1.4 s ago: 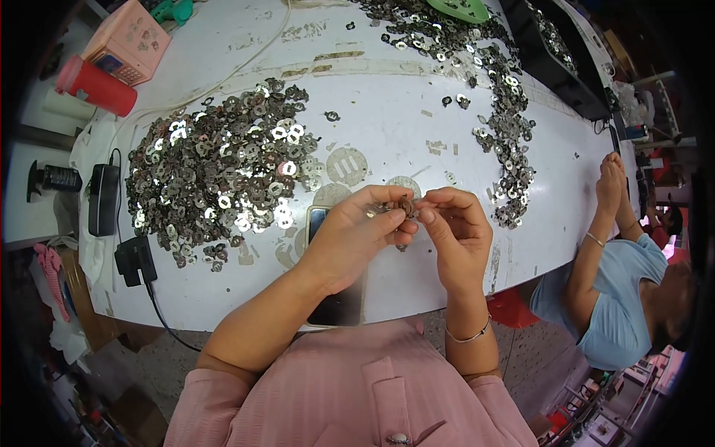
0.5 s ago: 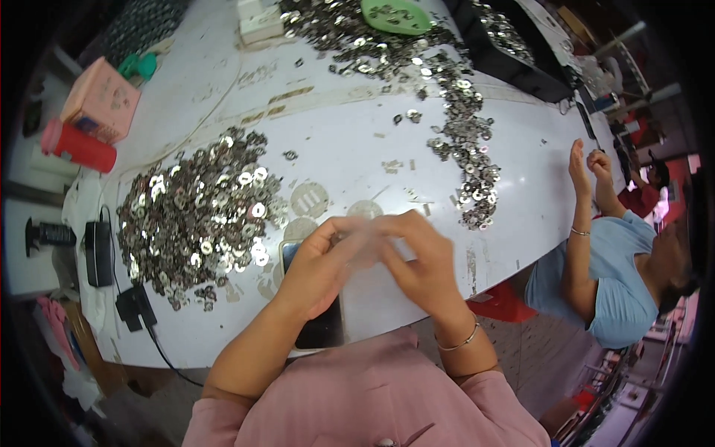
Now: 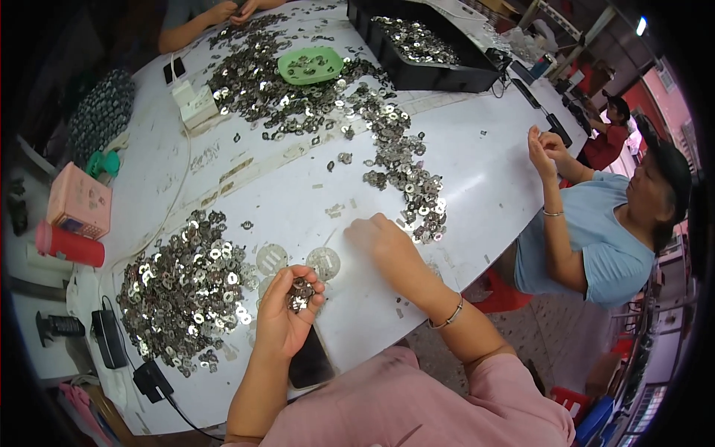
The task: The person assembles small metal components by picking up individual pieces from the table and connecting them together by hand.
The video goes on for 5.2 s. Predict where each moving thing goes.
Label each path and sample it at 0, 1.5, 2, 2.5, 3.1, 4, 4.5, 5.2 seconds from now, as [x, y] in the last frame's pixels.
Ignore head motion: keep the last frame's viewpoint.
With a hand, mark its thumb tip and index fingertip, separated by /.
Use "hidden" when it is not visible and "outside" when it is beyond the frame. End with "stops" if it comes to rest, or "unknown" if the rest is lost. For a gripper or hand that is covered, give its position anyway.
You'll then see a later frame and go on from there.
handful of small metal parts: hidden [280, 298] [266, 294] [269, 282] [272, 283] [285, 256] [292, 232] [322, 227]
right hand: [366, 246]/[353, 232] [283, 281]/[270, 275] [280, 283]/[267, 268] [279, 263]/[266, 250] [285, 259]/[273, 247] [302, 229]/[300, 209] [329, 194]/[296, 195] [327, 193]/[298, 195]

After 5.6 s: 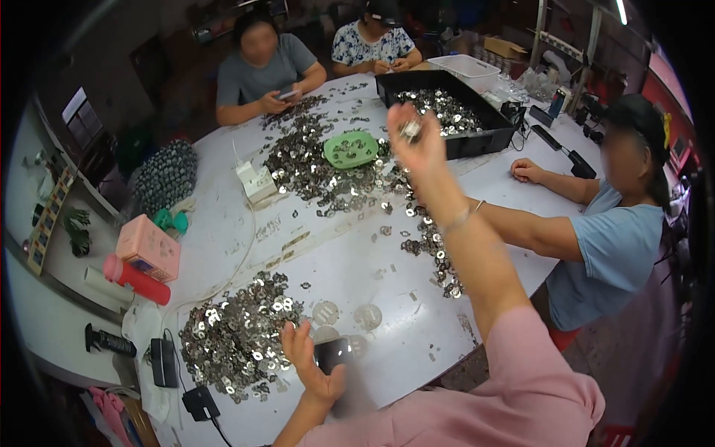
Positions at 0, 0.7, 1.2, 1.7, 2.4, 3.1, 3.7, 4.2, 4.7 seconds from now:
small heap of metal plates: hidden hidden hidden [333, 217] [368, 285] [376, 279] [376, 279] [374, 281] [375, 263]
left hand: [344, 365]/[303, 336] [357, 354]/[339, 338] [366, 352]/[363, 338] [367, 356]/[361, 344] [354, 346]/[349, 334] [366, 238]/[355, 220] [306, 214]/[311, 199] [356, 274]/[359, 270] [331, 299]/[329, 290]
right hand: [423, 121]/[402, 119] [402, 230]/[395, 217] [384, 240]/[378, 221] [349, 229]/[345, 211] [387, 283]/[379, 273] [397, 257]/[395, 249] [389, 259]/[386, 252] [383, 268]/[381, 262] [364, 294]/[357, 283]

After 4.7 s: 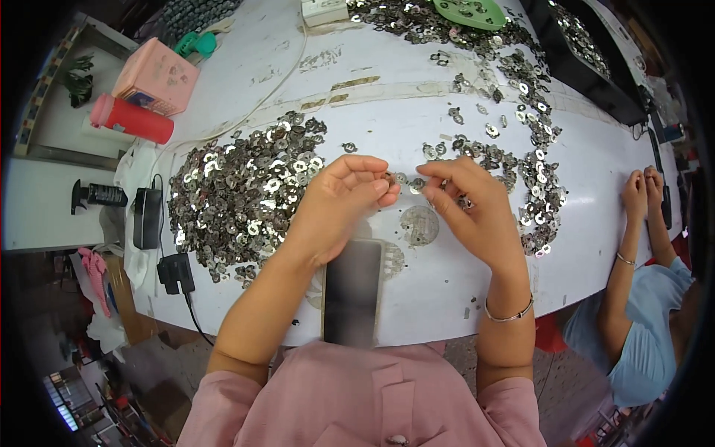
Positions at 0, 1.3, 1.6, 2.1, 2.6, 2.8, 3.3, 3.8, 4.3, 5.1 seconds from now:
small metal plate: hidden [403, 181] [401, 186] [389, 193] [394, 215] [396, 224] [396, 212] [396, 200] stops
left hand: [384, 184]/[386, 168] [370, 200]/[374, 179] [376, 205]/[379, 184] [374, 204]/[379, 195] [363, 191]/[372, 190] [391, 207]/[397, 195] [383, 209]/[392, 204] [379, 208]/[385, 196] [384, 219]/[377, 195] [380, 216]/[384, 200]
right hand: [435, 196]/[432, 176] [416, 191]/[409, 178] [420, 186]/[415, 177] [412, 203]/[410, 193] [429, 187]/[425, 177] [426, 178]/[424, 166] [401, 207]/[398, 196] [407, 209]/[405, 190] [405, 207]/[402, 182] [407, 205]/[407, 175]

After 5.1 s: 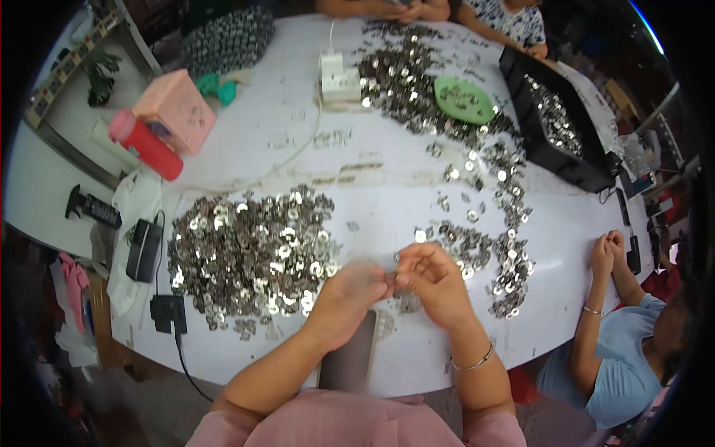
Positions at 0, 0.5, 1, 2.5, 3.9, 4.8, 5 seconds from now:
left hand: [379, 285]/[384, 272] [370, 274]/[378, 268] [369, 274]/[378, 265] [370, 280]/[383, 272] [366, 276]/[377, 268] [367, 271]/[372, 258] [370, 273]/[377, 260]
right hand: [402, 277]/[404, 252] [391, 283]/[390, 265] [387, 286]/[385, 270] [388, 293]/[382, 278] [394, 288]/[389, 271] [409, 265]/[401, 258] [414, 258]/[410, 248]

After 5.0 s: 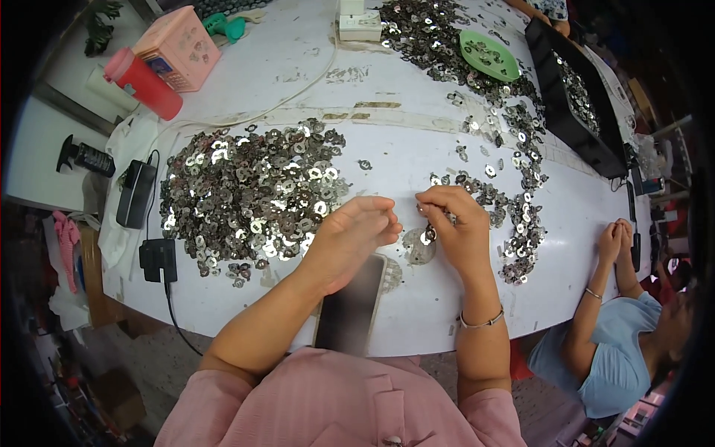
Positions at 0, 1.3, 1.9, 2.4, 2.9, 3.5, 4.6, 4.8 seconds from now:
small metal plate: [422, 208] [410, 221] [398, 217] [396, 214] [394, 223] [402, 223] hidden hidden
left hand: [382, 219]/[390, 205] [388, 223]/[398, 213] [383, 217]/[391, 217] [390, 219]/[391, 213] [378, 221]/[377, 219] [384, 221]/[390, 209] [367, 206]/[372, 198] [371, 209]/[380, 199]
right hand: [427, 208]/[425, 197] [424, 215]/[418, 203] [409, 232]/[405, 218] [409, 228]/[409, 209] [412, 220]/[409, 195] [413, 223]/[413, 206] [411, 223]/[403, 210] [411, 217]/[407, 200]

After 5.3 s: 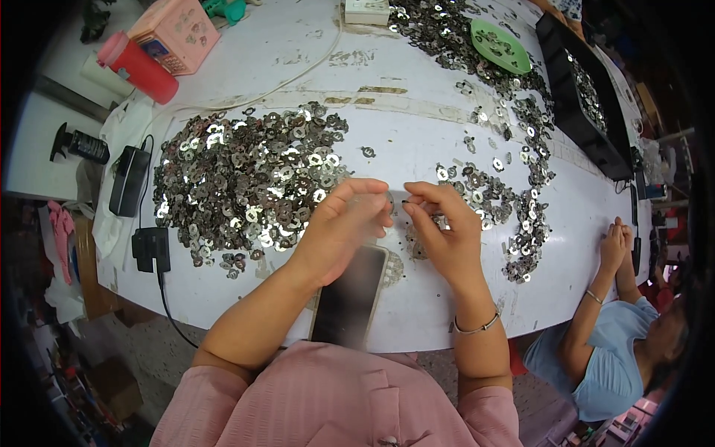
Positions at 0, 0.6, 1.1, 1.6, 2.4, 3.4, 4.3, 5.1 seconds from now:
small metal plate: [407, 200] [394, 210] hidden hidden hidden hidden hidden hidden
small metal plate: hidden hidden [427, 198] [424, 197] [404, 217] [405, 217] [406, 209] hidden
left hand: [374, 197]/[383, 192] [392, 221]/[391, 200] [374, 203]/[381, 188] [367, 195]/[377, 194] [400, 224]/[397, 217] [396, 222]/[394, 213] [389, 214]/[397, 209] [376, 201]/[388, 206]
right hand: [412, 215]/[409, 194] [421, 212]/[420, 190] [433, 209]/[428, 189] [431, 205]/[427, 186] [419, 217]/[417, 195] [416, 224]/[412, 204] [412, 219]/[413, 198] [442, 200]/[443, 183]

